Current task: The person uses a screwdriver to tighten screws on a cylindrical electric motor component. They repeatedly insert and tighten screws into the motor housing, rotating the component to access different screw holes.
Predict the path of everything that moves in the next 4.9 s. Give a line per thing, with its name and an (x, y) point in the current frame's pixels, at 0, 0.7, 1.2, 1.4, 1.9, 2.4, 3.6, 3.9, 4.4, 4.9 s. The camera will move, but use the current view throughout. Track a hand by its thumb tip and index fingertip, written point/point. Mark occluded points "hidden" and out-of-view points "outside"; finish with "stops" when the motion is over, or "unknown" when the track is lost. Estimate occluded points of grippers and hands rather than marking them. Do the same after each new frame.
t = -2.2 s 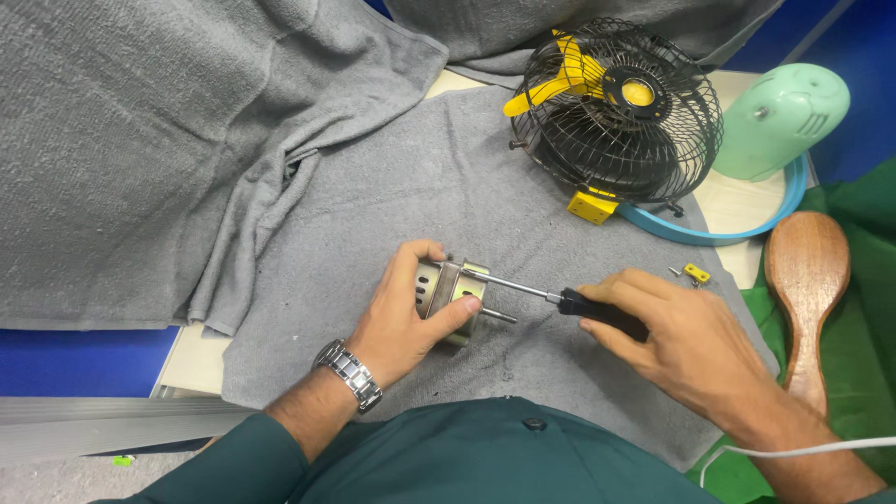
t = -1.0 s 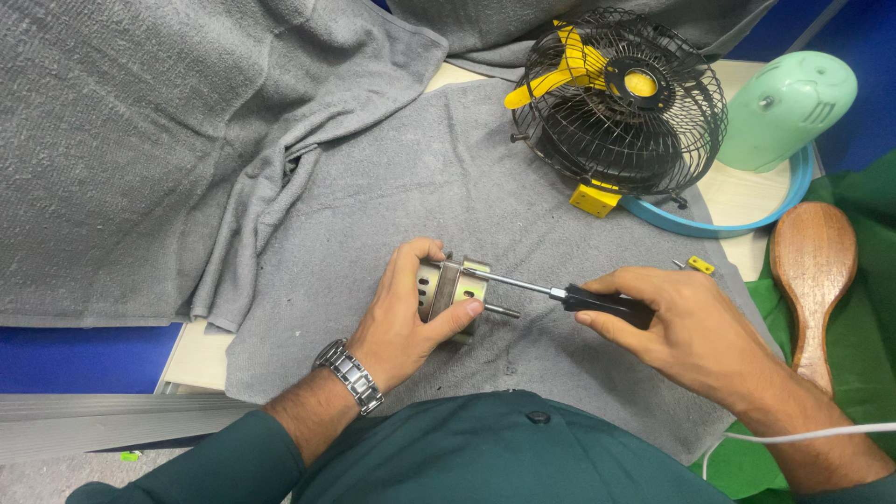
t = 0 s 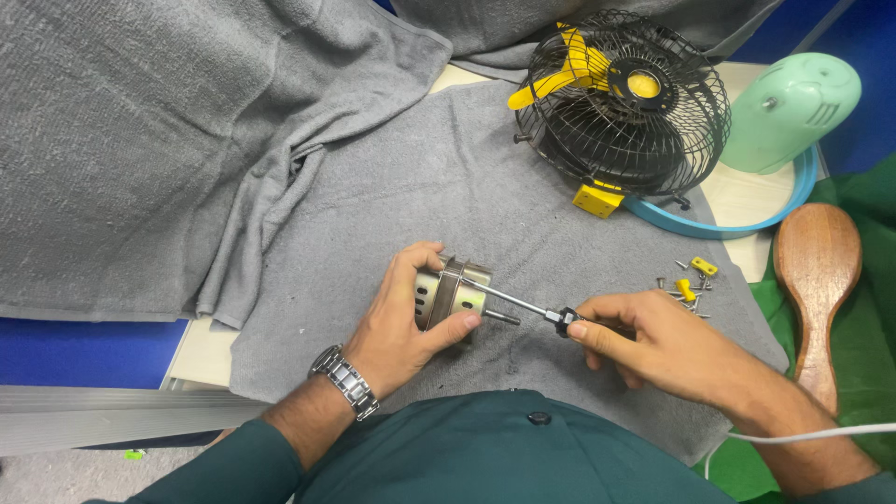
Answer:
cylindrical metal electric motor: (451, 298) (473, 291) (455, 285) (456, 279) (468, 276) stops
black-handled screwdriver: (564, 321) (536, 262) (574, 289) (590, 301) (591, 289) (587, 295) (587, 288) (587, 286) (587, 281) (587, 278)
left hand: (477, 320)/(438, 257) (477, 350)/(454, 223) (461, 344)/(436, 243) (464, 334)/(436, 255) (474, 332)/(453, 258) (478, 331)/(455, 255) (454, 262)/(454, 253) stops
right hand: (575, 337)/(580, 350) (492, 309)/(507, 266) (568, 312)/(566, 273) (594, 325)/(592, 288) (595, 313)/(589, 269) (592, 318)/(585, 280) (592, 314)/(590, 275) (593, 308)/(597, 275) (599, 302)/(605, 280) (599, 301)/(609, 277)

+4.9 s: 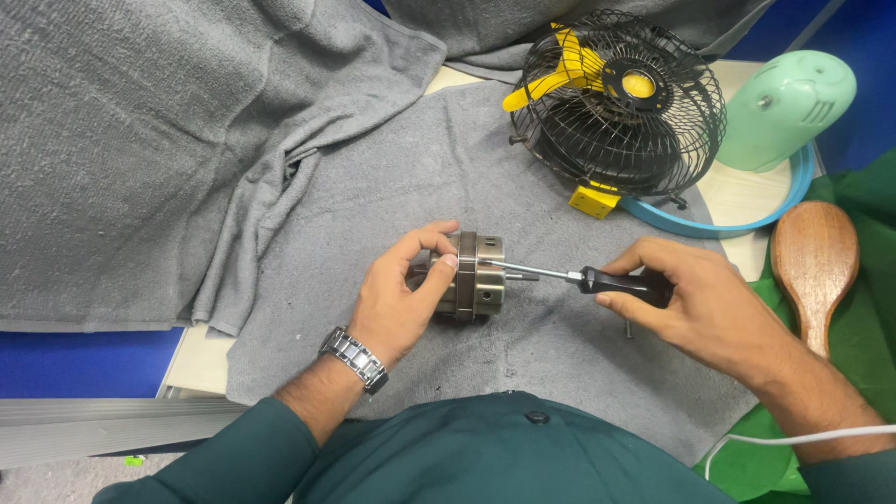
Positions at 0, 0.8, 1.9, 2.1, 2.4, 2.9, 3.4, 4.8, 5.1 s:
left hand: (452, 260)/(452, 257) (453, 262)/(454, 259) (447, 265)/(452, 256) (443, 265)/(447, 251) (445, 268)/(450, 258) (447, 265)/(451, 260) (458, 264)/(458, 243) stops

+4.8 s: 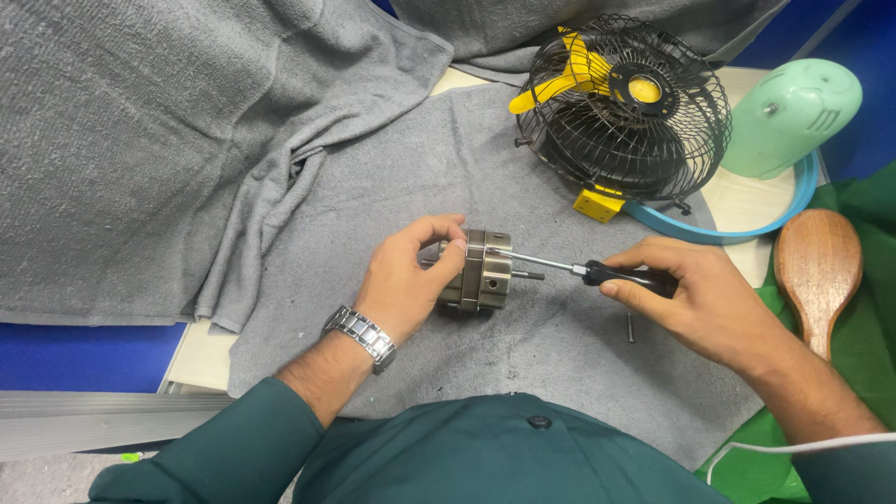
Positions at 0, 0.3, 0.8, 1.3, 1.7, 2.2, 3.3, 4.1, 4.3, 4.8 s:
right hand: (603, 290)/(605, 272) (603, 292)/(607, 277) (601, 294)/(605, 266) (601, 289)/(604, 266) (598, 281)/(604, 274) (594, 274)/(597, 293) (591, 300)/(598, 286) (591, 286)/(602, 296) (591, 285)/(595, 287) (589, 302)/(597, 282)

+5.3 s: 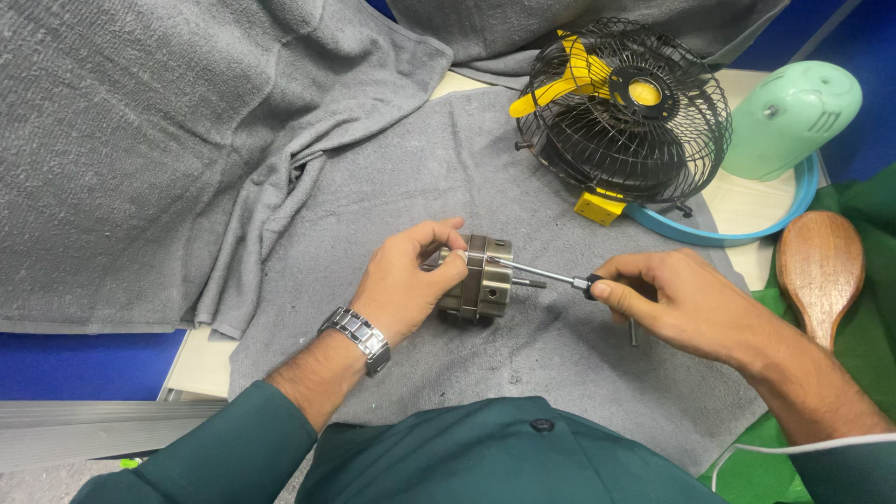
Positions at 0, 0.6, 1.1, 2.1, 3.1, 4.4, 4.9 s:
right hand: (596, 300)/(606, 300) (588, 297)/(597, 270) (588, 295)/(599, 295) (587, 293)/(598, 293) (585, 301)/(600, 313) (588, 277)/(606, 299) (587, 274)/(605, 311)

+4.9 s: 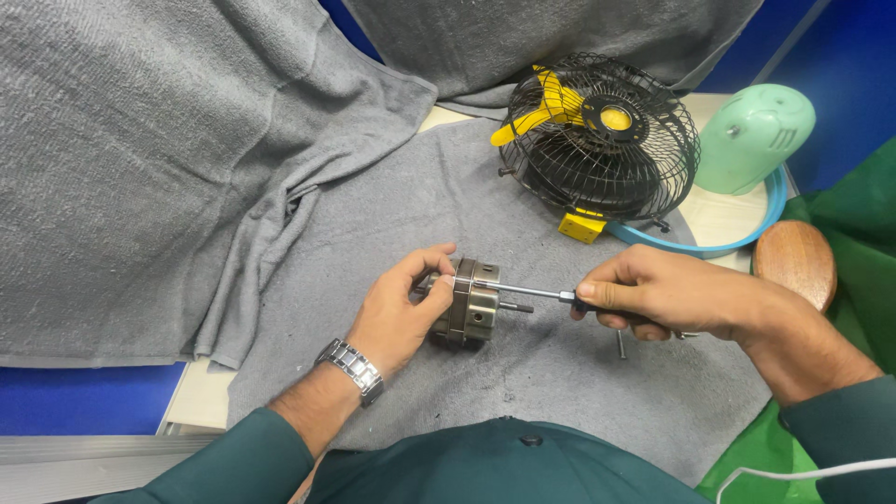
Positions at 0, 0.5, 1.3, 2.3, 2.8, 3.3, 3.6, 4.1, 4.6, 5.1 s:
left hand: (447, 284)/(450, 276) (445, 280)/(447, 274) (446, 282)/(446, 276) (463, 298)/(455, 286) stops
right hand: (575, 292)/(596, 328) (583, 317)/(585, 290) (581, 306)/(588, 309) (587, 309)/(588, 308) (580, 321)/(583, 297) (582, 316)/(597, 325) (578, 315)/(581, 297) (579, 301)/(598, 322) (579, 306)/(579, 284) (579, 321)/(586, 296)

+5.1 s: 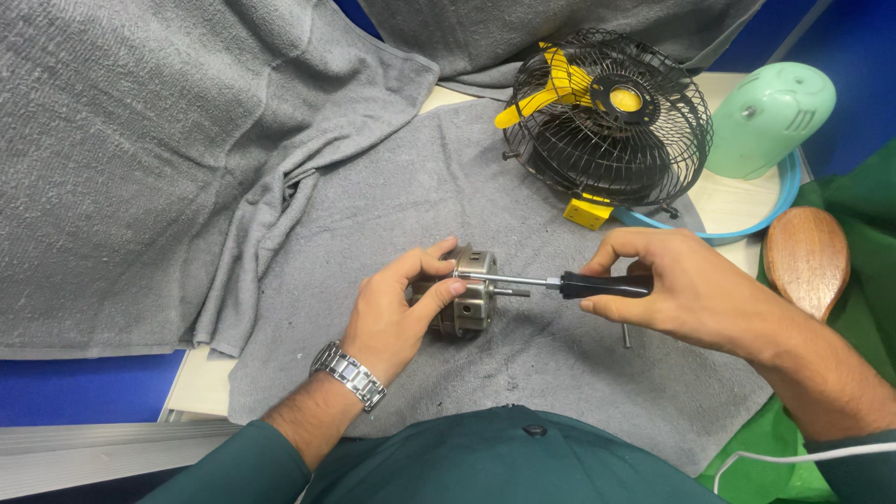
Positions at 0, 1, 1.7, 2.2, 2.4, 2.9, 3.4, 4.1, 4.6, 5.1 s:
cylindrical metal electric motor: (459, 291) (445, 303) (461, 302) (485, 319) (486, 331) (494, 337) (496, 332) (500, 332) (485, 327) (446, 301)
black-handled screwdriver: (567, 284) (560, 304) (531, 312) (546, 290) (552, 289) (535, 288) stops
long silver screw: hidden (655, 300) (655, 300) (655, 300) (655, 300) (655, 300) (655, 300) (661, 289) (501, 284) (472, 285)
left hand: (458, 284)/(453, 273) (438, 315)/(428, 251) (454, 301)/(443, 267) (447, 298)/(450, 285) (443, 304)/(452, 296) (451, 308)/(459, 307) (454, 305)/(462, 304) (460, 302)/(464, 304) (460, 312)/(451, 302) (448, 295)/(429, 275)
right hand: (583, 311)/(590, 285) (562, 322)/(551, 317) (503, 327)/(505, 337) (541, 292)/(529, 316) (543, 301)/(545, 295) (566, 311)/(568, 279) (685, 305)/(691, 287) (653, 299)/(661, 288) (514, 280)/(513, 273) (494, 295)/(494, 285)

